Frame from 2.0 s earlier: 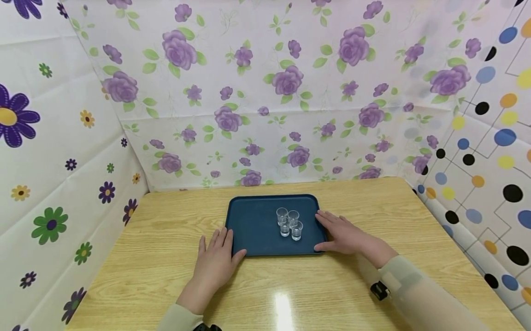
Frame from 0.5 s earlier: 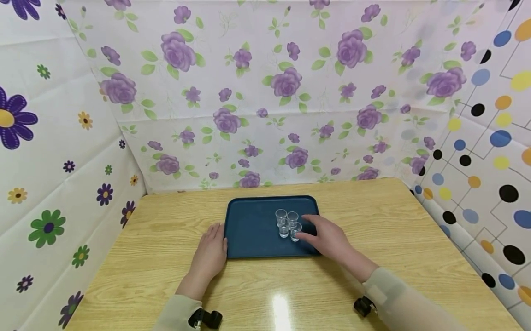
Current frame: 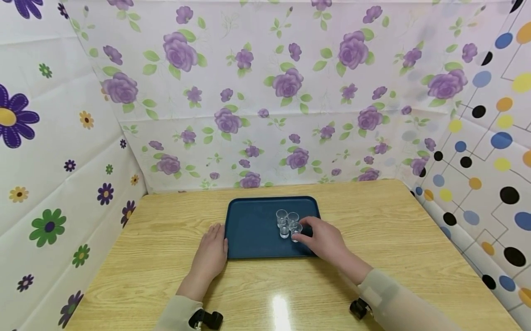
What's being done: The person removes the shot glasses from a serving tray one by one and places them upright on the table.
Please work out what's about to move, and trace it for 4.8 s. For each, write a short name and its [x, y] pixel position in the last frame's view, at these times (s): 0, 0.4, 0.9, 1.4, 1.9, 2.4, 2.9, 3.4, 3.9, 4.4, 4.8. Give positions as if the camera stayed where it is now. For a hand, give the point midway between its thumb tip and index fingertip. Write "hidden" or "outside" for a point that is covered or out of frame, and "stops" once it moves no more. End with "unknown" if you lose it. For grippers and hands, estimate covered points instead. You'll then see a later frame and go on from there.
clear shot glass: [296, 233] [296, 233] [303, 231] [320, 221] [337, 213] [346, 206] stops
right hand: [292, 229] [291, 231] [298, 228] [314, 218] [331, 207] [340, 202] [343, 203] [344, 205] [344, 197] [329, 193] [311, 197]

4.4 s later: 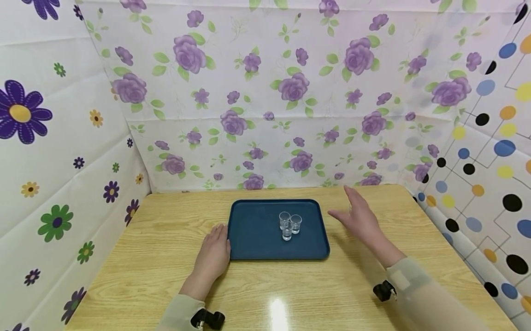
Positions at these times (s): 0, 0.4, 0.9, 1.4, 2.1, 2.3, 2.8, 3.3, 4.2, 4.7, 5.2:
clear shot glass: [295, 223] [295, 223] [295, 223] [295, 223] [295, 223] [295, 223] [296, 224] [300, 225] [327, 224] [346, 225] [360, 225]
right hand: [332, 196] [314, 200] [299, 206] [295, 211] [290, 217] [290, 218] [290, 218] [294, 219] [320, 218] [338, 218] [353, 217]

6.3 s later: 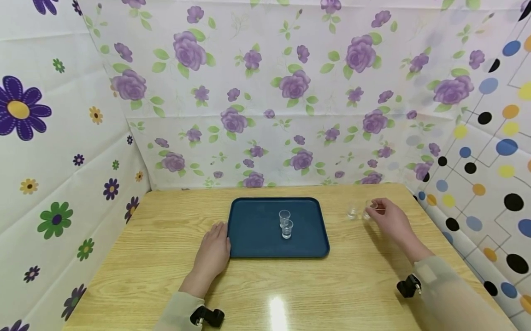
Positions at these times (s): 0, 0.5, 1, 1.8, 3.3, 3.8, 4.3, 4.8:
right hand: [363, 203] [358, 203] [358, 202] [355, 198] [296, 212] [289, 219] [284, 221] [283, 223]

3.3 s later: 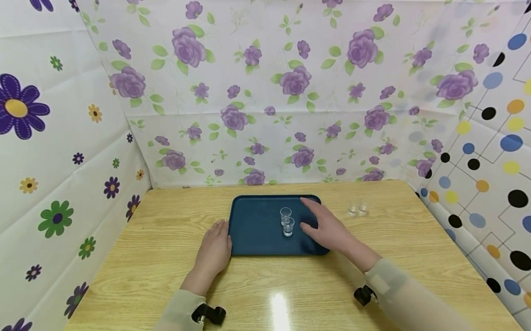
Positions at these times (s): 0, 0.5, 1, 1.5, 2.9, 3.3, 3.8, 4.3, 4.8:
clear shot glass: [288, 227] [288, 227] [288, 227] [288, 227] [303, 223] [316, 221] [331, 220] [344, 218] [355, 219]
right hand: [297, 210] [291, 217] [285, 219] [284, 221] [298, 220] [310, 218] [324, 213] [338, 213] [349, 214]

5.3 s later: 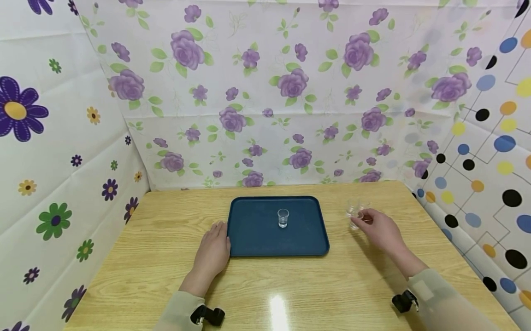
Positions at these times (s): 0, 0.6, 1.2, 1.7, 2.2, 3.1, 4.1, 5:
right hand: [349, 216] [352, 215] [353, 209] [347, 201] [329, 200] [304, 205] [285, 208] [279, 211]

